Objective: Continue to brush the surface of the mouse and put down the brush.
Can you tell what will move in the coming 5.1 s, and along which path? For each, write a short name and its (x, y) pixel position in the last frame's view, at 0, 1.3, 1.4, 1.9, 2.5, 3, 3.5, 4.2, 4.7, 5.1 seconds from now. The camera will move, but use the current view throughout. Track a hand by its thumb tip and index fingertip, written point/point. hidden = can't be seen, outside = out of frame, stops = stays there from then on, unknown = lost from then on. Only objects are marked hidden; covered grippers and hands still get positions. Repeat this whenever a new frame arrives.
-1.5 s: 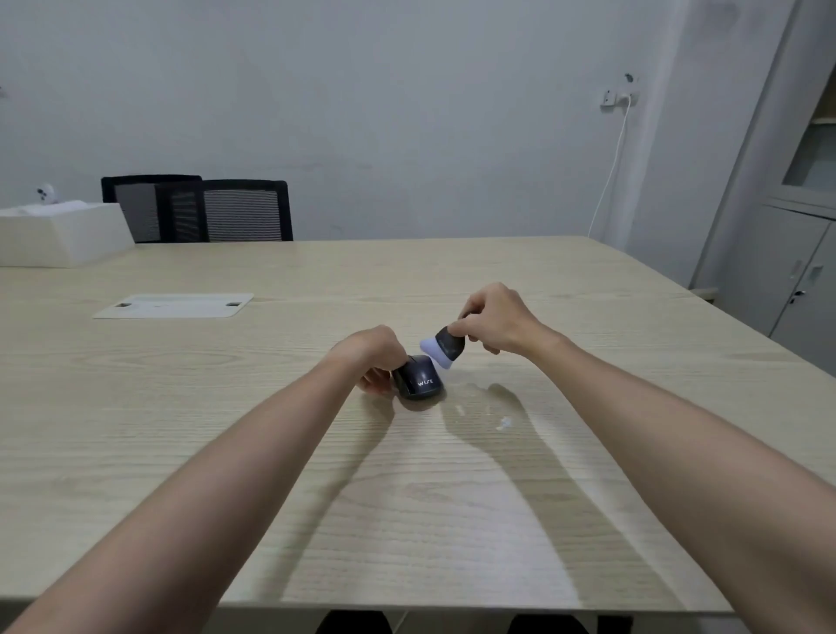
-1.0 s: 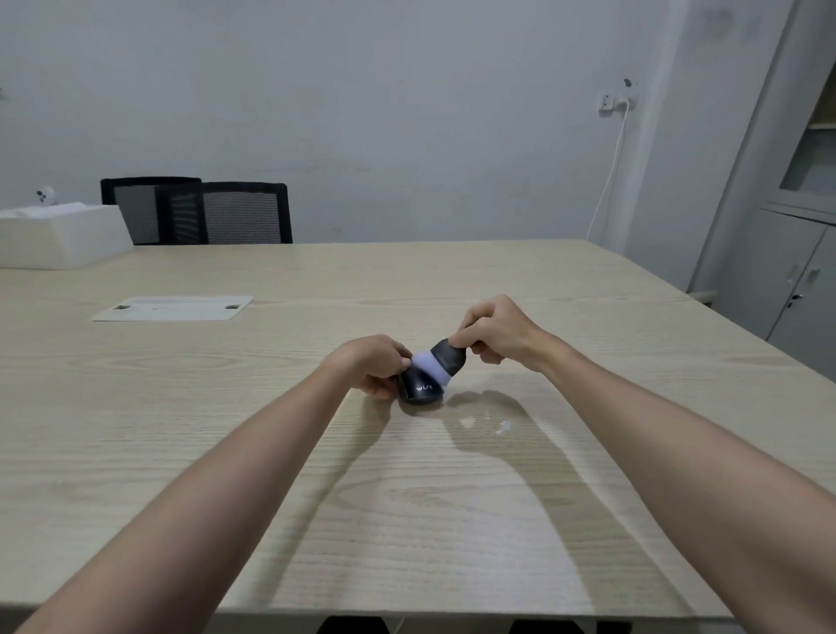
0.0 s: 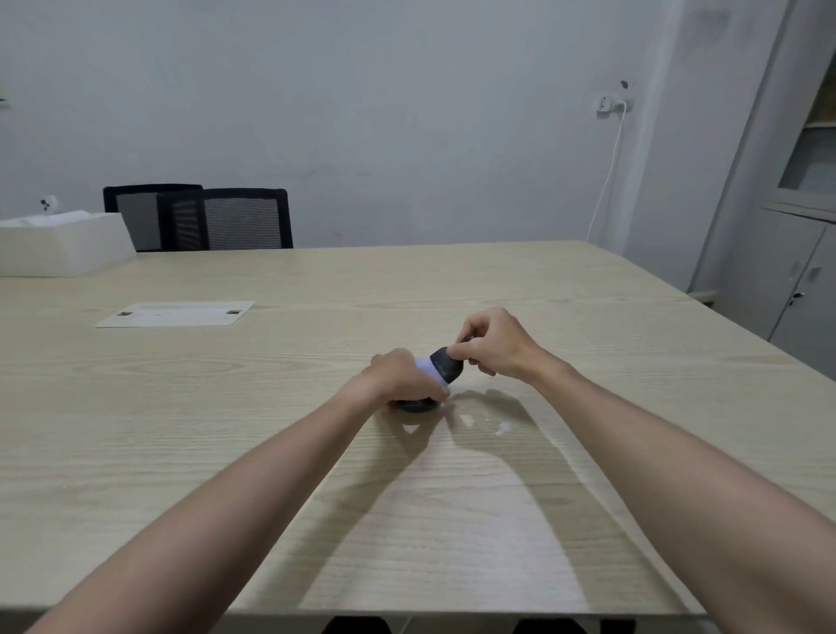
black computer mouse: (417, 401) (418, 390) (425, 386) (423, 386) (425, 385) (424, 383) (424, 386) (422, 392) (420, 393) (427, 397)
black-handled brush with lavender bristles: (444, 365) (448, 372) (458, 357) (449, 355) (453, 351) (419, 344) (432, 350) (445, 372) (453, 372) (449, 379)
left hand: (445, 392)/(416, 389) (443, 399)/(402, 383) (441, 400)/(402, 383) (441, 400)/(402, 381) (445, 401)/(406, 381) (441, 400)/(405, 379) (441, 401)/(402, 376) (425, 429)/(416, 394) (391, 384)/(448, 372) (394, 386)/(450, 375)
right hand: (455, 354)/(462, 356) (469, 368)/(475, 366) (474, 358)/(483, 357) (464, 350)/(473, 352) (463, 334)/(465, 338) (434, 329)/(434, 335) (444, 335)/(447, 341) (463, 358)/(466, 363) (464, 355)/(468, 360) (454, 357)/(462, 362)

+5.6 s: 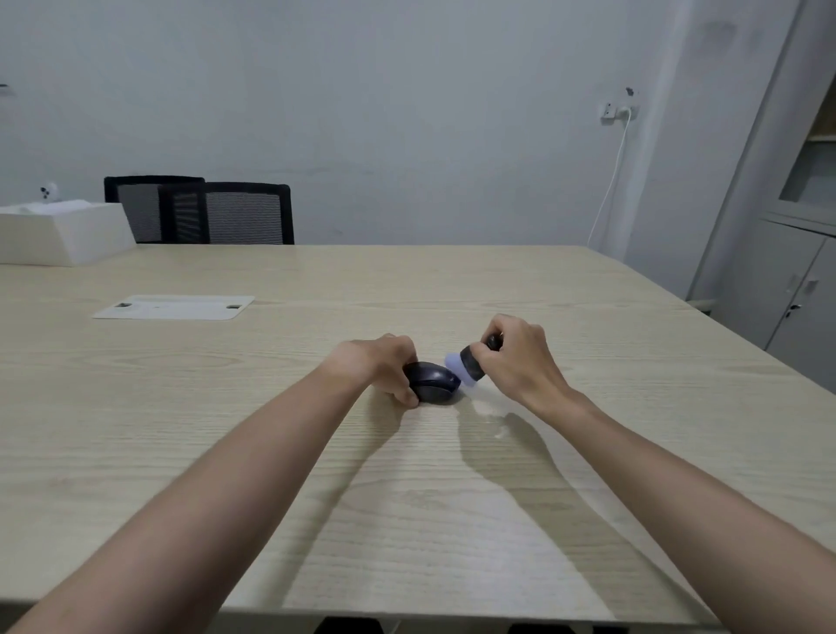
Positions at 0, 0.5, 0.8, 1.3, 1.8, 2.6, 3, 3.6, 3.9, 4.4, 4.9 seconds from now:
black computer mouse: (431, 383) (427, 379) (428, 385) (424, 386) (420, 392) stops
black-handled brush with lavender bristles: (470, 363) (443, 385) (448, 369) (454, 371) (456, 380) (441, 381) (441, 389) (472, 376) (468, 380) (452, 371) (443, 369)
left hand: (414, 406)/(408, 382) (430, 411)/(398, 391) (433, 415)/(395, 388) (434, 427)/(394, 394) (396, 369)/(456, 364) (409, 384)/(421, 363) (387, 386)/(413, 385) (400, 394)/(395, 382) (406, 396)/(389, 380) (410, 397)/(388, 377) (419, 384)/(404, 378)
right hand: (480, 345)/(485, 353) (451, 378)/(467, 381) (460, 362)/(477, 372) (467, 362)/(479, 371) (468, 363)/(475, 369) (458, 368)/(466, 374) (456, 376)/(467, 385) (485, 366)/(494, 370) (478, 374)/(486, 373) (466, 367)/(474, 372) (458, 366)/(465, 366)

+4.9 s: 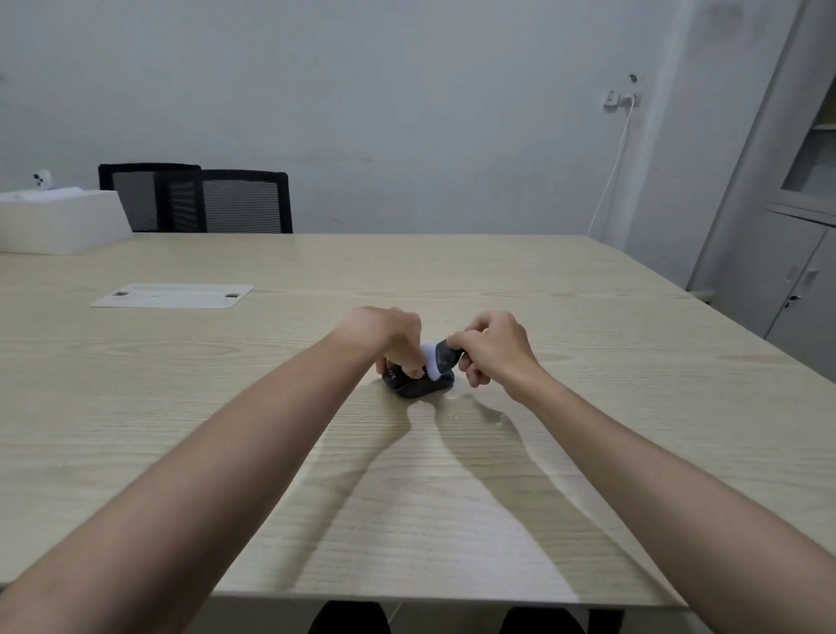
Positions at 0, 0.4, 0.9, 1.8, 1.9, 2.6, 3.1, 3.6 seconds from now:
black-handled brush with lavender bristles: (444, 357) (440, 363) (449, 367) (443, 355) (442, 360) (480, 353) (494, 363) (483, 366)
left hand: (419, 372)/(405, 367) (406, 366)/(390, 365) (401, 358)/(389, 370) (402, 362)/(392, 372) (404, 364)/(392, 375) (424, 362)/(420, 373) (428, 365)/(416, 355) (439, 377)/(401, 349)
right hand: (459, 353)/(465, 354) (461, 358)/(466, 358) (472, 366)/(474, 377) (464, 355)/(466, 361) (462, 358)/(465, 364) (505, 344)/(503, 353) (505, 374)/(507, 382) (491, 388)/(503, 394)

